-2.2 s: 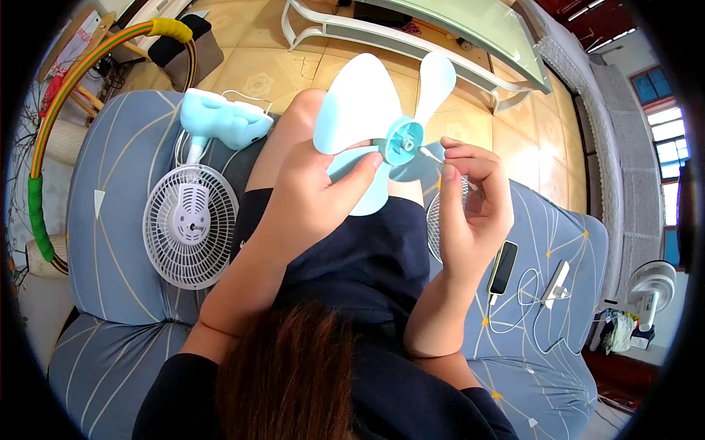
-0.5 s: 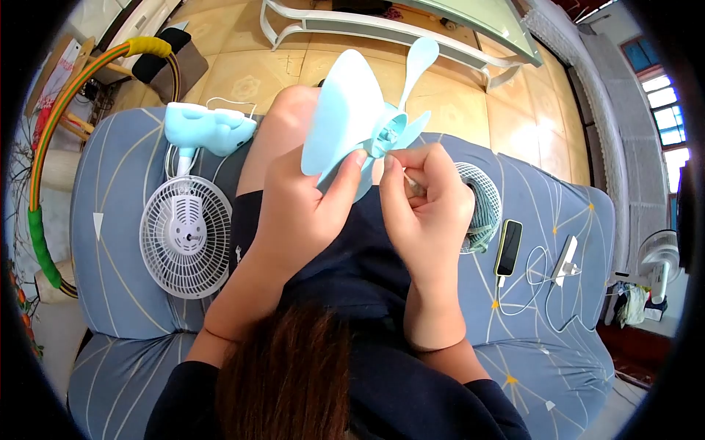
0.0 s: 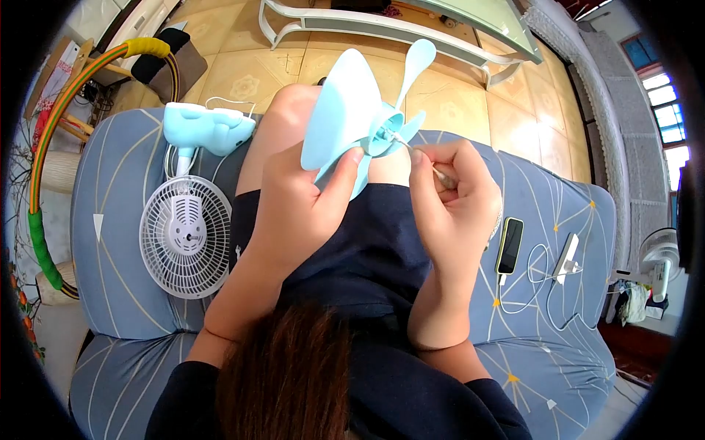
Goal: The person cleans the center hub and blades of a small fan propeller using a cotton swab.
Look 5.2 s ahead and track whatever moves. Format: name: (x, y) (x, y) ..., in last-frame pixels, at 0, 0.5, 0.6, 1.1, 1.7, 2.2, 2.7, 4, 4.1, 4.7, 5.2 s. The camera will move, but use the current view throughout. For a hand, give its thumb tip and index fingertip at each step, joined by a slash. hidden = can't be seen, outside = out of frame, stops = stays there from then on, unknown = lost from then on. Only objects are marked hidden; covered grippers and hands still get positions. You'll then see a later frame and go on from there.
cotton swab: (416, 154) (417, 153) (415, 147) (403, 158) (396, 151) (395, 151) (408, 149) (410, 163) (408, 162) (413, 164) (408, 166)
left hand: (356, 155)/(356, 152) (361, 158)/(363, 152) (361, 157)/(363, 151) (360, 159)/(362, 148) (357, 155)/(361, 141) (359, 156)/(365, 140) (347, 151)/(345, 125) (359, 154)/(361, 141) (358, 154)/(360, 140) (341, 152)/(340, 126) (356, 152)/(357, 133)
right hand: (417, 154)/(422, 166) (416, 155)/(420, 161) (419, 153)/(420, 160) (407, 162)/(411, 171) (403, 155)/(406, 162) (402, 151)/(409, 165) (418, 145)/(414, 161) (393, 153)/(407, 161) (393, 152)/(407, 160) (403, 157)/(416, 166) (392, 154)/(404, 161)

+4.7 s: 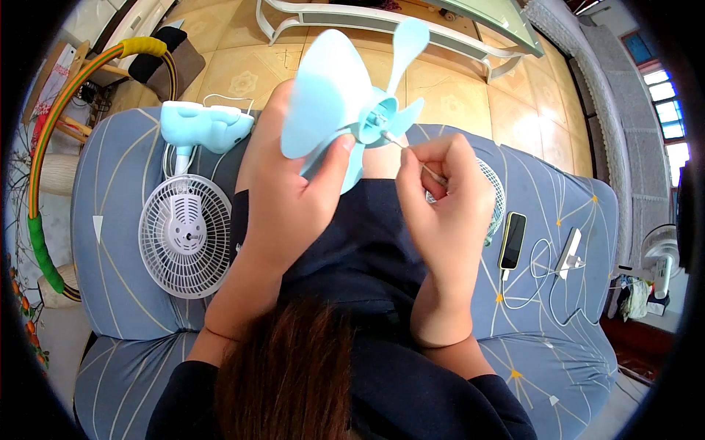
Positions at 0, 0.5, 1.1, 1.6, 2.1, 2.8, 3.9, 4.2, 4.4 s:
light blue fan propeller: (376, 117) (381, 122) (384, 125) (386, 128) (387, 131) (379, 124) (353, 109) (361, 119) (370, 127)
cotton swab: (415, 159) (410, 162) (427, 153) (406, 133) (404, 136) (411, 141) (417, 142) stops
left hand: (341, 148)/(339, 121) (356, 148)/(357, 128) (352, 155)/(354, 137) (360, 154)/(362, 148) (362, 157)/(360, 156) (345, 149)/(347, 135) (327, 128)/(330, 103) (335, 135)/(341, 113) (342, 147)/(343, 124)
right hand: (405, 153)/(419, 162) (394, 150)/(406, 156) (410, 141)/(424, 151) (409, 138)/(417, 149) (410, 137)/(419, 152) (417, 148)/(426, 161) (414, 146)/(424, 154) (418, 145)/(429, 146) (416, 145)/(424, 148)

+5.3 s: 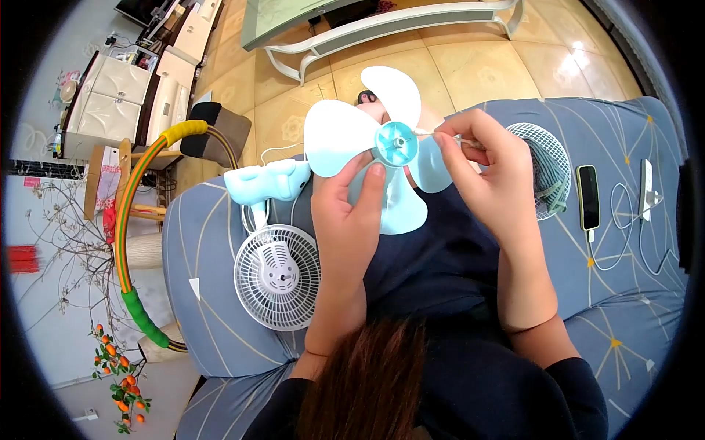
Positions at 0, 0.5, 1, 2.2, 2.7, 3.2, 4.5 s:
light blue fan propeller: (393, 143) (405, 154) (402, 152) (399, 149) stops
cotton swab: (443, 135) (427, 137) (435, 136) (432, 145) (433, 159) (428, 149) (427, 171)
left hand: (378, 166)/(367, 145) (390, 174)/(380, 152) (387, 174)/(375, 152) (379, 171)/(372, 158) (381, 172)/(375, 157) (381, 171)/(375, 154) (382, 166)/(371, 150)
right hand: (443, 136)/(448, 135) (437, 140)/(442, 137) (437, 141)/(444, 140) (435, 147)/(440, 144) (430, 161)/(438, 158) (434, 153)/(444, 152) (417, 168)/(426, 168)

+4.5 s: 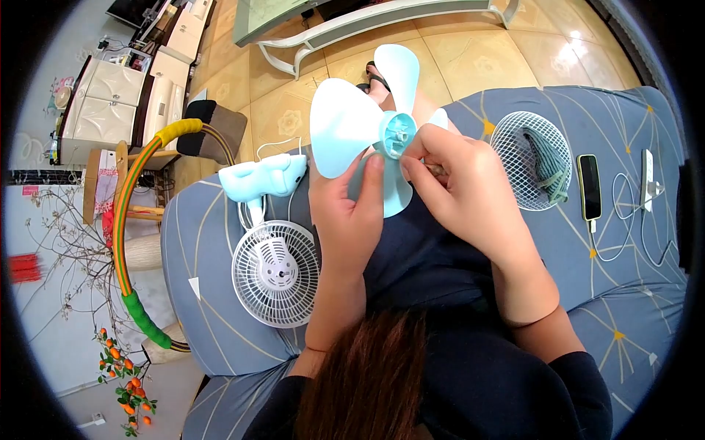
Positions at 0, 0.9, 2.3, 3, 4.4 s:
cotton swab: (423, 162) (416, 161) (421, 147) (429, 144) (430, 143)
right hand: (412, 159)/(422, 159) (407, 161)/(420, 162) (421, 142)/(430, 154) (421, 139)/(430, 146) (422, 135)/(437, 149)

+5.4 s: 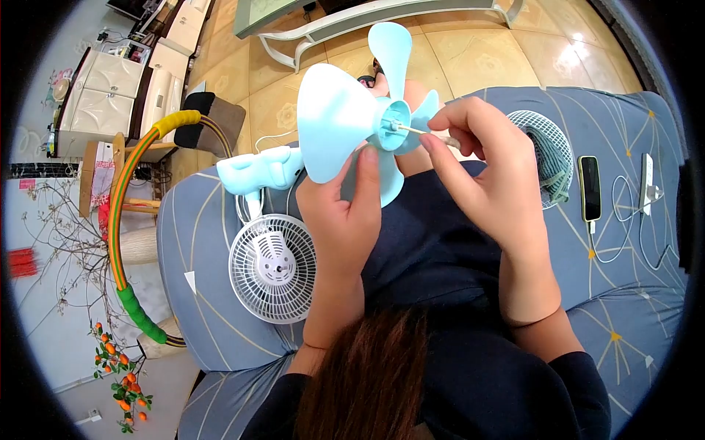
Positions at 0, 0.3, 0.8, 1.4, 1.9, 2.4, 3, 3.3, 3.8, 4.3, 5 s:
right hand: (434, 134)/(448, 134) (431, 135)/(444, 141) (431, 139)/(442, 138) (427, 137)/(445, 142) (435, 135)/(449, 140) (445, 137)/(456, 136) (434, 140)/(442, 134) (437, 136)/(447, 137) (440, 132)/(453, 141) (448, 121)/(461, 136) (439, 132)/(451, 138)

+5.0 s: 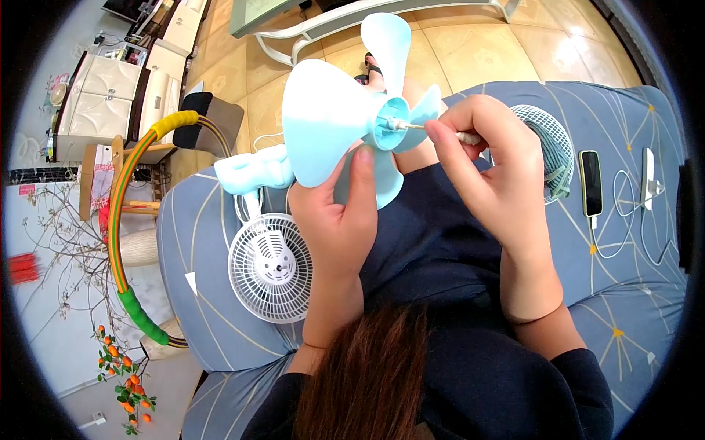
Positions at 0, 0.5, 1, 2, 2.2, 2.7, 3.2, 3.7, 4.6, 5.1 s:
left hand: (371, 152)/(355, 130) (376, 156)/(367, 135) (356, 148)/(351, 133) (365, 150)/(360, 135) (360, 147)/(355, 133) (361, 147)/(356, 132) (364, 149)/(359, 135) (366, 149)/(360, 134) (366, 149)/(360, 137) (361, 148)/(356, 134)
right hand: (436, 128)/(449, 134) (422, 135)/(436, 135) (448, 133)/(458, 136) (443, 134)/(454, 141) (445, 134)/(456, 140) (448, 131)/(455, 137) unknown

